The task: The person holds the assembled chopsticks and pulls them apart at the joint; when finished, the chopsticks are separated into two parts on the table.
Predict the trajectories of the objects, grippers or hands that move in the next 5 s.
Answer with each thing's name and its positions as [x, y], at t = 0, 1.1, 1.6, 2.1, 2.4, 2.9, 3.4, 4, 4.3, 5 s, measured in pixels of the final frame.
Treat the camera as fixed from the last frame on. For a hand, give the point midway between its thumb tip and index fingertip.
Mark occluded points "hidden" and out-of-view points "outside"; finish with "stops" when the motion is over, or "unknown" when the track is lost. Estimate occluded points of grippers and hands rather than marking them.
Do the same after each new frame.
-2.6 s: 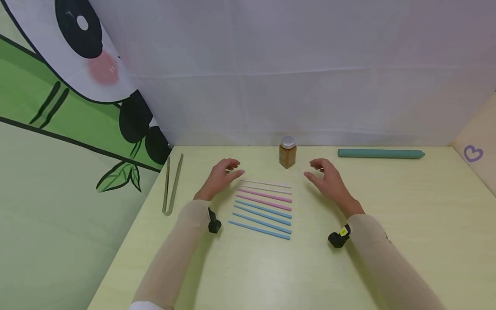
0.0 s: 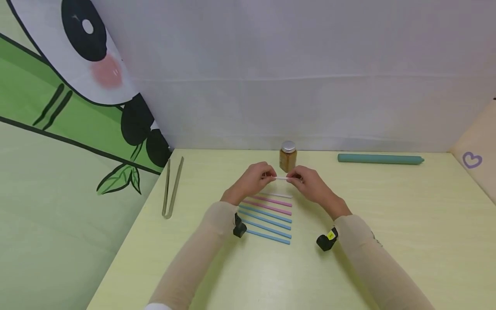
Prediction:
white chopstick thin half: [270, 177] [276, 174] [277, 174] [229, 172] [238, 174] [289, 177] [313, 183] [318, 188] stops
white chopstick thick half: [294, 179] [300, 176] [302, 176] [359, 174] [368, 177] [372, 184] [361, 186] [356, 191] stops
left hand: [269, 178] [274, 174] [276, 174] [230, 170] [239, 173] [286, 177] [307, 182] [312, 186] stops
right hand: [280, 179] [288, 176] [290, 176] [344, 173] [357, 176] [359, 182] [349, 185] [343, 188] stops

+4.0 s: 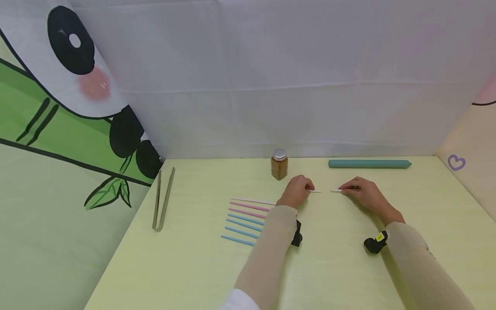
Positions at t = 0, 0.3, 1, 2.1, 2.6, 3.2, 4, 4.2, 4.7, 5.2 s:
left hand: [303, 190] [305, 189] [307, 188] [321, 171] [293, 162] [243, 181] [238, 197] [239, 199] [239, 194] [251, 194]
right hand: [333, 190] [334, 190] [334, 190] [332, 177] [320, 178] [295, 191] [272, 200] [272, 203] [272, 199] [267, 196]

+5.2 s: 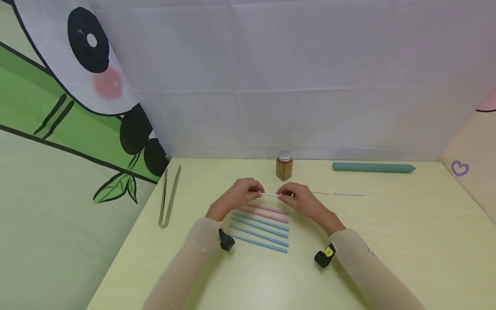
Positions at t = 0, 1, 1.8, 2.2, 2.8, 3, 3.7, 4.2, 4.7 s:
white chopstick thin half: [259, 193] [267, 189] [273, 184] [275, 180] [238, 173] [241, 174] [290, 194] [307, 208] [311, 211]
white chopstick thick half: [284, 195] [293, 190] [299, 184] [302, 179] [340, 170] [346, 170] [361, 198] [354, 217] [352, 217]
left hand: [255, 194] [265, 191] [270, 186] [272, 183] [237, 174] [238, 175] [289, 195] [302, 206] [305, 208]
right hand: [271, 196] [278, 192] [283, 187] [285, 183] [321, 173] [330, 174] [348, 197] [343, 211] [341, 212]

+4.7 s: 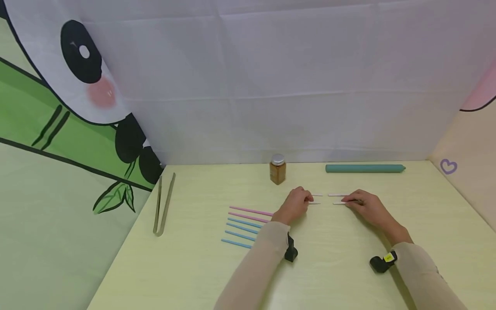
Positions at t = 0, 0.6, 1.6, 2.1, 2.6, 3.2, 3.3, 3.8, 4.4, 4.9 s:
white chopstick thin half: [308, 203] [313, 195] stops
white chopstick thick half: [347, 203] [348, 193] stops
pink chopstick thin half: [243, 209] [243, 209] [243, 209] [243, 209] [243, 209] [247, 208] [247, 208] [251, 206] [257, 201] [260, 198]
pink chopstick thick half: [265, 214] [265, 214] [265, 214] [265, 214] [265, 214] [273, 210] [273, 210] [275, 209] [282, 202] [285, 198]
left hand: [302, 201] [305, 195] [306, 176] [273, 182] [238, 191] [239, 205] [238, 206] [239, 206] [256, 202] [259, 198]
right hand: [336, 202] [336, 195] [336, 174] [317, 183] [291, 197] [272, 210] [272, 211] [271, 209] [269, 203] [271, 200]

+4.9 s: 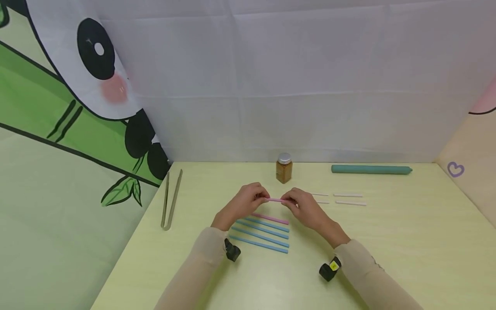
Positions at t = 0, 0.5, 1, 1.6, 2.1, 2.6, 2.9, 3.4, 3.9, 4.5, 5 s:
pink chopstick thin half: [263, 199] [259, 196] [253, 192] [308, 206] [315, 209] [317, 209] [319, 210] [321, 210] [320, 214] stops
pink chopstick thick half: [288, 201] [315, 200] [342, 199] [355, 206] [355, 210] stops

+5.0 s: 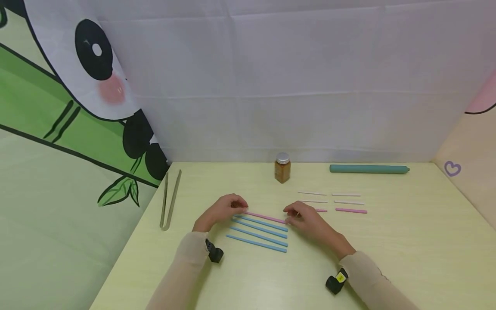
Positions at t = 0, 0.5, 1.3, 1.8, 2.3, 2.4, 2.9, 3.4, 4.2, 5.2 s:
pink chopstick thin half: [249, 214] [251, 214] [260, 207] [262, 204] [249, 200] [252, 200] [282, 205] [309, 216] [313, 217] [315, 219]
pink chopstick thick half: [274, 220] [275, 219] [284, 211] [286, 207] [301, 203] [303, 203] [338, 205] [359, 215] [353, 217] [352, 217]
left hand: [240, 208] [243, 212] [259, 208] [259, 204] [248, 201] [252, 201] [279, 206] [303, 214] [307, 217] [308, 216]
right hand: [278, 215] [274, 221] [269, 209] [274, 206] [289, 203] [291, 203] [326, 206] [346, 215] [341, 217] [340, 215]

